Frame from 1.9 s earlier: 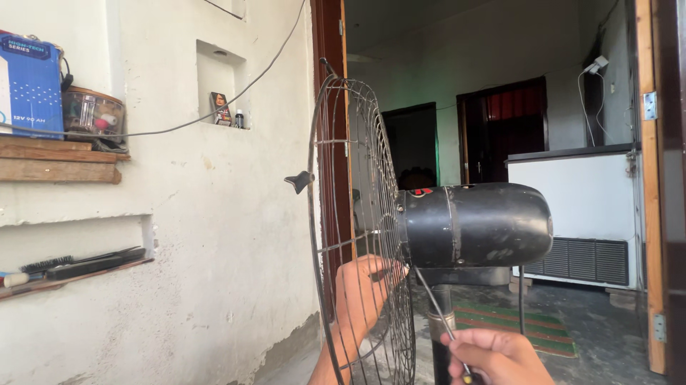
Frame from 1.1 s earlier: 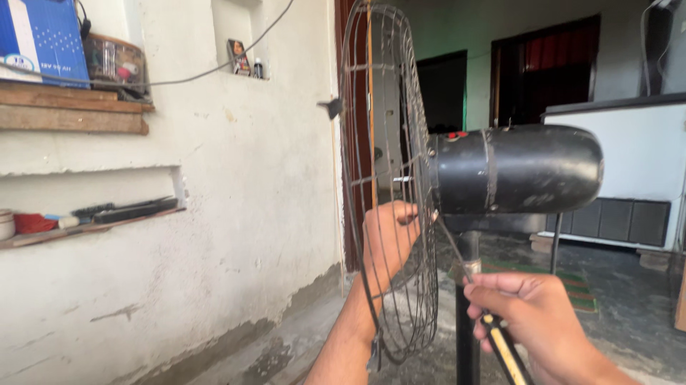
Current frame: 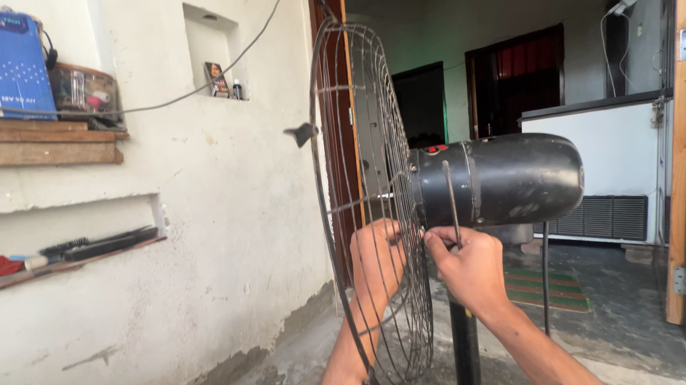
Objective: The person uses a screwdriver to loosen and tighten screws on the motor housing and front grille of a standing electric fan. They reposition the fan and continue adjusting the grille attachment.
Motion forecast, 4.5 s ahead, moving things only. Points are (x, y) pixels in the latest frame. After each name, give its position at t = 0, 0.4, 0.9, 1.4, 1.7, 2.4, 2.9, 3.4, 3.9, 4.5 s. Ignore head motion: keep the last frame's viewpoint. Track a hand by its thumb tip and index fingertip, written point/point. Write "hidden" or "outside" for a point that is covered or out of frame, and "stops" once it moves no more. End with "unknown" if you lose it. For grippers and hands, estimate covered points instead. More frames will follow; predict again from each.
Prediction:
yellow and black screwdriver: (457, 230) (478, 239) (475, 237) (475, 237) (473, 239) (473, 228) (494, 242) (497, 244) (547, 314) (553, 322)
wire fan grille: (375, 201) (379, 201) (379, 202) (386, 210) (389, 210) (391, 220) (382, 220) stops
small metal screw: (422, 232) hidden hidden hidden hidden hidden (432, 246) hidden hidden hidden
left hand: (405, 233)/(402, 234) (416, 234)/(411, 226) (414, 233)/(413, 225) (426, 242)/(435, 233) (418, 228)/(431, 229) (422, 223)/(440, 239) (378, 251)/(383, 243) (351, 219)/(331, 169) (478, 293)/(483, 283) (506, 277)/(502, 272)
right hand: (430, 235)/(432, 235) (430, 231)/(428, 238) (431, 227)/(430, 239) (437, 230)/(433, 237) (440, 226)/(438, 239) (433, 220)/(430, 233) (436, 249)/(437, 250) (438, 252)/(434, 250) (491, 279)/(480, 276) (523, 278)/(508, 286)

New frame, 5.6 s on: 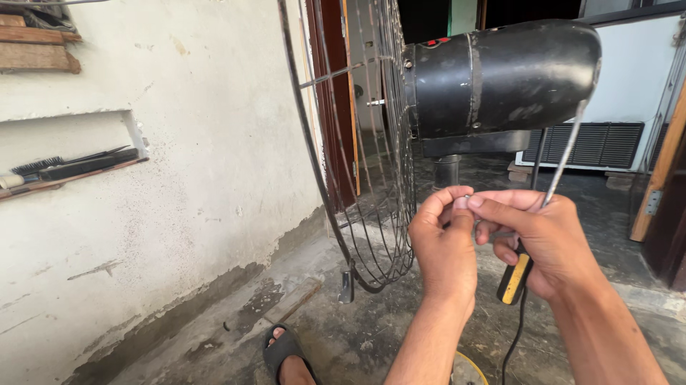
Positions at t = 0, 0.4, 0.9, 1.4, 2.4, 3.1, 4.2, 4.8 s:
yellow and black screwdriver: (544, 203) (544, 208) (542, 207) (534, 214) (509, 175) (517, 161) (499, 151) (491, 151)
wire fan grille: (359, 112) (359, 112) (359, 112) (359, 112) (389, 100) (405, 98) (418, 119) (418, 116)
small metal screw: (468, 198) (465, 201) (464, 189) (472, 182) (459, 150) (454, 145) hidden hidden
left hand: (465, 201)/(474, 193) (467, 203)/(472, 196) (478, 277)/(484, 265) (395, 200)/(399, 190) (439, 170)/(429, 135) (431, 176)/(424, 140) (442, 186)/(443, 137) (439, 182)/(442, 142)
right hand: (478, 203)/(470, 200) (477, 209)/(468, 204) (477, 195)/(472, 195) (476, 190)/(480, 185) (462, 158)/(468, 152) (461, 151)/(460, 145) (457, 143)/(458, 154) (460, 146)/(460, 157)

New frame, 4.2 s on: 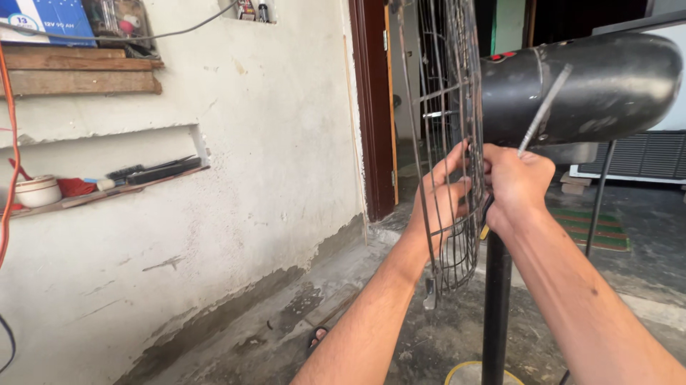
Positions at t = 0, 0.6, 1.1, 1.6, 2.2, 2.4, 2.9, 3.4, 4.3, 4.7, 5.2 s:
wire fan grille: (444, 123) (446, 120) (430, 115) (439, 109) (444, 105) (443, 105) (444, 101) (439, 100) (443, 105) stops
left hand: (466, 184)/(468, 140) (464, 181)/(467, 145) (389, 121)/(453, 129) (401, 109)/(474, 131) (401, 112)/(473, 133) (400, 115)/(473, 134) (401, 116)/(475, 136) (398, 117)/(470, 135) (405, 120)/(473, 135) stops

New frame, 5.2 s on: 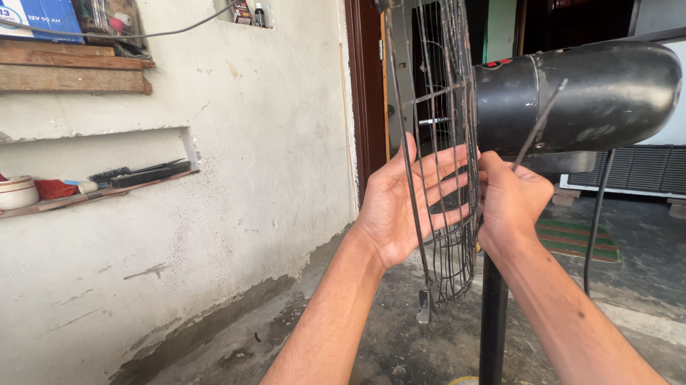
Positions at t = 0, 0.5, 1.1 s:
yellow and black screwdriver: (516, 165) (545, 163) (543, 171)

